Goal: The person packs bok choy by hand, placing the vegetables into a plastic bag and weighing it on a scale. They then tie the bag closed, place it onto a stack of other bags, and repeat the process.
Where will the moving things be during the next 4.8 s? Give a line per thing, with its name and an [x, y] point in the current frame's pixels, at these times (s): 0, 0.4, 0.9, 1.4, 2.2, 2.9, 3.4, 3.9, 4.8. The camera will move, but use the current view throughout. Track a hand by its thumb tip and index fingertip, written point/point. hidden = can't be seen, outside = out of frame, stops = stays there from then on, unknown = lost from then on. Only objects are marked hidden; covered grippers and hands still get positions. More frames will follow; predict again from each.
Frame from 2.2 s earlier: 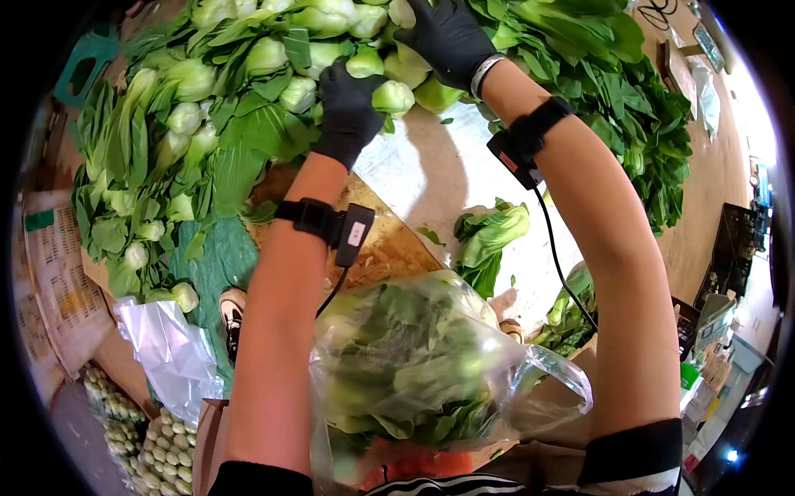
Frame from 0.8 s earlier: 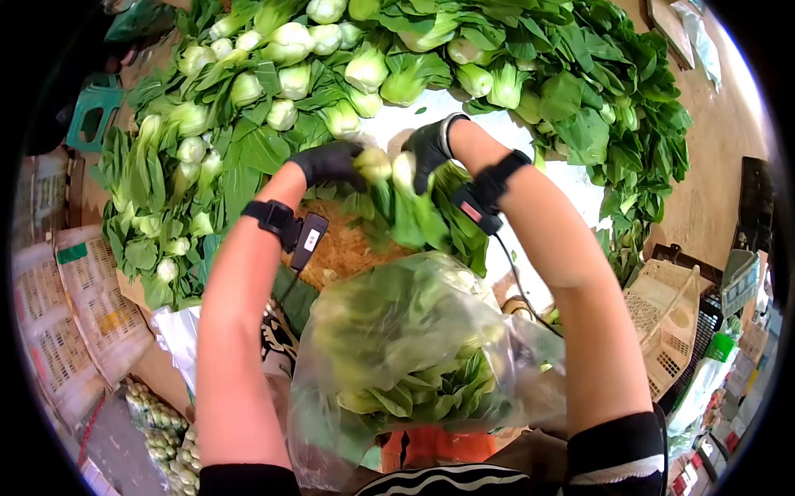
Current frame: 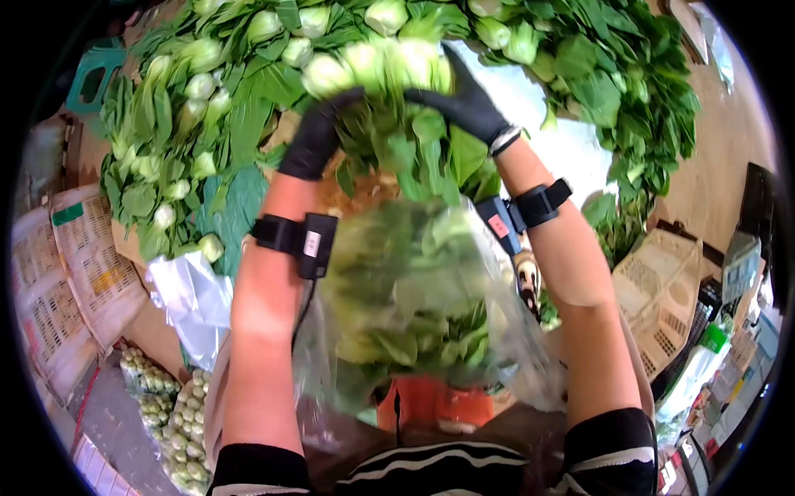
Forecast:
clear plastic bag of bok choy: [410, 304] [410, 304] [410, 304] [430, 308] [422, 337] [418, 360] outside hidden [681, 368]
bunch of bok choy: [391, 112] hidden [498, 440] [512, 374] [455, 377] [483, 484] hidden hidden hidden
left hand: [351, 100]/[362, 93] outside [503, 331]/[499, 314] [479, 276]/[493, 228] [462, 331]/[483, 267] [269, 362]/[233, 334] unknown
right hand: [411, 109]/[450, 48] outside [491, 335]/[479, 314] [495, 341]/[524, 310] [528, 327]/[533, 311] [574, 458]/[551, 440] unknown

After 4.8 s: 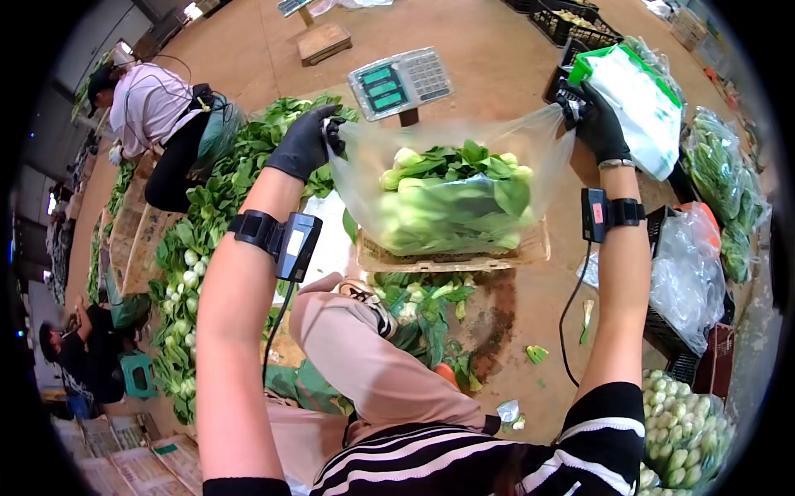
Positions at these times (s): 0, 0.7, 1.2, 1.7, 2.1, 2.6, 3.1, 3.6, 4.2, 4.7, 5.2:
bunch of bok choy: hidden hidden hidden hidden hidden hidden hidden hidden [148, 339] [166, 347] [180, 353]
orange plastic stool: [445, 373] [445, 373] [445, 373] [445, 373] [445, 373] hidden hidden hidden hidden [331, 378] [331, 378]
left hand: [336, 101]/[343, 117] [322, 208]/[321, 199] [244, 369]/[250, 360] [324, 397]/[324, 388] [241, 454]/[235, 441] [201, 371]/[211, 367] [204, 339]/[214, 341] [216, 337]/[221, 335] [199, 339]/[196, 331] [193, 418]/[193, 412] [172, 353]/[168, 355]
right hand: [584, 82]/[564, 83] [532, 271]/[535, 268] [501, 261]/[513, 258] [497, 316]/[494, 309] [443, 349]/[443, 338] unknown

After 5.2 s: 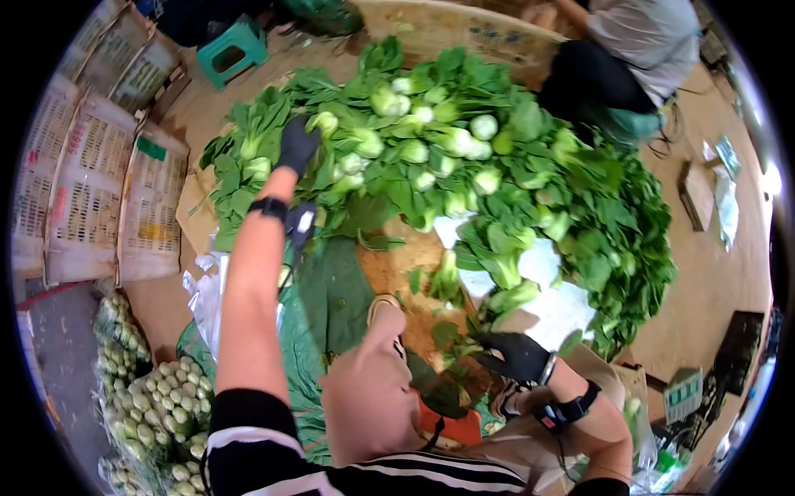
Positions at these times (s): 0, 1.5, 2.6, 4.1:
bunch of bok choy: [320, 129] [419, 256] [447, 279] [726, 411]
left hand: [318, 124]/[309, 112] [426, 291]/[422, 267] [440, 263]/[428, 253] unknown
right hand: [481, 356]/[474, 333] [466, 161]/[461, 129] [480, 264]/[477, 266] unknown

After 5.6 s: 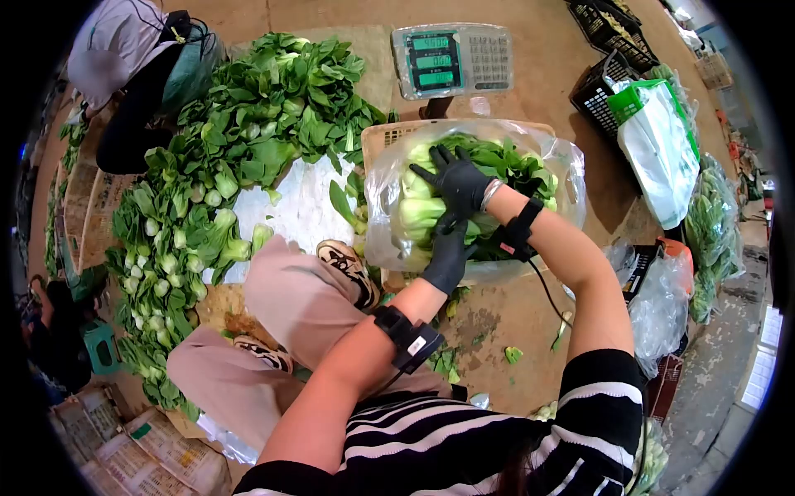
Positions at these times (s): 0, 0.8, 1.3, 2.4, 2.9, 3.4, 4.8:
clear plastic bag of bok choy: [478, 195] [478, 195] [478, 195] [479, 205] [476, 209] [485, 218] [484, 207]
bunch of bok choy: [445, 192] [449, 197] [451, 198] [463, 204] stops
left hand: [464, 217]/[460, 213] [440, 196]/[404, 193] [449, 211]/[438, 208] [374, 200]/[334, 174] [371, 197]/[383, 192] [410, 220]/[417, 217] [370, 99]/[431, 118]
right hand: [446, 218]/[418, 161] [457, 214]/[425, 165] [462, 219]/[429, 168] [432, 209]/[431, 179] [428, 252]/[432, 249] [419, 249]/[412, 246] [448, 188]/[452, 152]

